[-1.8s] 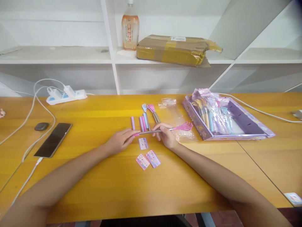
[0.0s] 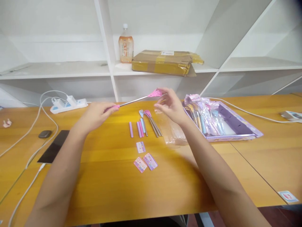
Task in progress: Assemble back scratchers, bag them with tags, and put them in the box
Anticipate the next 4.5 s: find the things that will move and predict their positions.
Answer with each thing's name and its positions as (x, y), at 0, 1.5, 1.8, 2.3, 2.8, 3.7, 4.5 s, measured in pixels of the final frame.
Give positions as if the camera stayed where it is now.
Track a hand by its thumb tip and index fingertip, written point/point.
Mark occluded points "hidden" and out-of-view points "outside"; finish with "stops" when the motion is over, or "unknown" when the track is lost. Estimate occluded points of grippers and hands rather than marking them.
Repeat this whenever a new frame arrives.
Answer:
pink telescopic back scratcher: (134, 101) (137, 118) (136, 118) (136, 120) (137, 109) (147, 97) (138, 116)
left hand: (118, 108)/(118, 111) (131, 120)/(129, 121) (130, 120)/(133, 119) (134, 121)/(131, 122) (121, 112)/(120, 113) (94, 105)/(94, 103) (132, 120)/(132, 121)
right hand: (156, 104)/(155, 91) (145, 116)/(143, 117) (145, 115)/(144, 116) (143, 117)/(145, 120) (156, 106)/(155, 109) (202, 93)/(200, 92) (149, 112)/(148, 119)

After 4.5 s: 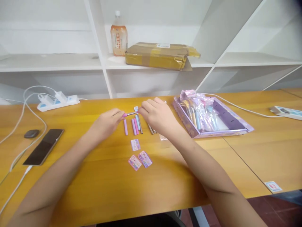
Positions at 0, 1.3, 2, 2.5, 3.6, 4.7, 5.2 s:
pink telescopic back scratcher: (132, 113) (134, 93) (139, 92) (135, 94) (130, 113) (134, 95) (135, 96)
left hand: (125, 117)/(125, 119) (78, 97)/(76, 98) (79, 99)/(80, 98) (95, 102)/(95, 101) (125, 116)/(121, 117) (79, 99)/(79, 98) (85, 99)/(85, 101)
right hand: (143, 109)/(142, 117) (185, 87)/(185, 89) (195, 85)/(195, 84) (173, 88)/(172, 91) (138, 112)/(140, 115) (186, 92)/(186, 91) (184, 90)/(183, 91)

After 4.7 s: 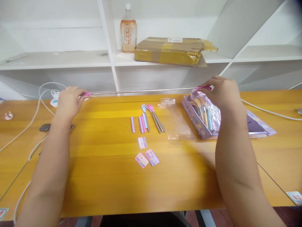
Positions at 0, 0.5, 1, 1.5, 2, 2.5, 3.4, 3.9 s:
pink telescopic back scratcher: (143, 91) (144, 93) (137, 112) (135, 113) (136, 112) (136, 110) (150, 104) (135, 117)
clear plastic bag: (176, 119) (176, 119) (176, 119) (176, 119) (180, 116) (169, 103) (131, 95) (90, 82)
left hand: (88, 95)/(88, 94) (94, 95)/(93, 97) (130, 112)/(128, 113) (129, 115)/(128, 116) (131, 116)/(129, 117) (131, 115)/(134, 115) (141, 116)/(140, 119) (112, 88)/(113, 95)
right hand: (199, 89)/(199, 87) (196, 87)/(196, 88) (145, 111)/(147, 113) (173, 116)/(176, 114) (183, 107)/(183, 106) (172, 100)/(175, 107) (145, 105)/(145, 109) (136, 123)/(140, 128)

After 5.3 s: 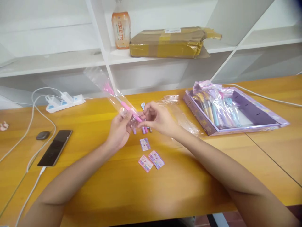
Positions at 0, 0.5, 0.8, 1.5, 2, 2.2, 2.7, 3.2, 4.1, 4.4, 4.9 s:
pink telescopic back scratcher: (123, 103) (123, 99) (124, 101) (130, 105) (128, 136) (127, 143) (122, 149) (122, 152) (124, 156) stops
clear plastic bag: (113, 96) (119, 95) (121, 98) (128, 102) (129, 130) (128, 140) (123, 145) (123, 149) (126, 151) (126, 151) (127, 153)
purple paper tag: (145, 144) (145, 144) (145, 144) (145, 144) (145, 144) (145, 144) (145, 146) (144, 122) (142, 113) (141, 115) (141, 119)
left hand: (135, 111)/(137, 114) (138, 113)/(138, 116) (139, 115)/(135, 109) (143, 119)/(139, 119) (130, 111)/(128, 115) (132, 113)/(127, 120) (132, 109)/(127, 121) (134, 112)/(131, 118) (142, 119)/(141, 117) (144, 124)/(143, 117) (145, 126)/(144, 121)
right hand: (137, 127)/(145, 114) (142, 126)/(138, 125) (141, 122)/(142, 121) (139, 121)/(143, 116) (134, 162)/(137, 156) (146, 150)/(142, 142) (149, 146)/(142, 139) (145, 122)/(146, 127) (146, 114)/(148, 117) (145, 116)/(147, 115) (146, 123)/(145, 116)

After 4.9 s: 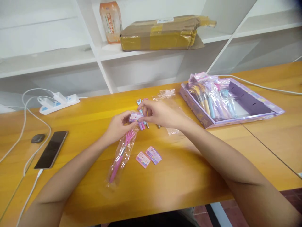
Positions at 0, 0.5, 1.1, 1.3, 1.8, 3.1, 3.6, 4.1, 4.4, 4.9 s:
pink telescopic back scratcher: (121, 156) (122, 155) (125, 152) (126, 151) (126, 152) (224, 63) (223, 81) (223, 97) stops
clear plastic bag: (123, 151) (123, 150) (126, 150) (127, 147) (127, 148) (217, 58) (219, 78) (221, 94) stops
purple paper tag: (135, 117) (137, 117) (136, 118) (136, 117) (136, 117) (197, 48) hidden hidden hidden hidden
left hand: (140, 123)/(139, 118) (138, 123)/(136, 108) (137, 123)/(138, 115) (136, 121)/(134, 103) (135, 117)/(134, 111) (113, 108)/(113, 107) (117, 110)/(117, 108) (129, 120)/(131, 119) (131, 124)/(132, 124) (131, 123)/(131, 125)
right hand: (141, 120)/(139, 113) (137, 112)/(145, 117) (139, 106)/(144, 112) (141, 99)/(143, 111) (136, 119)/(143, 122) (225, 78)/(227, 75) unknown

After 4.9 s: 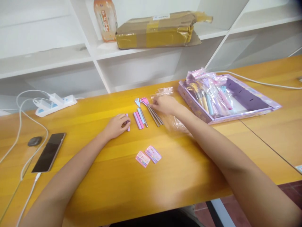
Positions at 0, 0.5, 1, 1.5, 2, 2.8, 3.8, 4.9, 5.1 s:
purple handle grip: (128, 122) (128, 119) (127, 115) (130, 114) (130, 114) (133, 118) stops
purple claw with metal shaft: (152, 112) (152, 107) (164, 83) (174, 72) (173, 72) (172, 72) (178, 82) (170, 88) (168, 90)
left hand: (129, 123)/(130, 125) (129, 122)/(129, 123) (127, 115)/(128, 116) (131, 117)/(132, 116) (132, 116)/(131, 117) (136, 120)/(136, 121) (133, 118)/(136, 122) (135, 118)/(138, 121) (135, 118)/(136, 123)
right hand: (151, 105)/(156, 106) (146, 107)/(155, 110) (155, 81)/(163, 91) (167, 67)/(166, 79) (165, 69)/(164, 81) (170, 68)/(160, 87) (202, 50)/(171, 87) (184, 68)/(161, 95) (184, 71)/(159, 96)

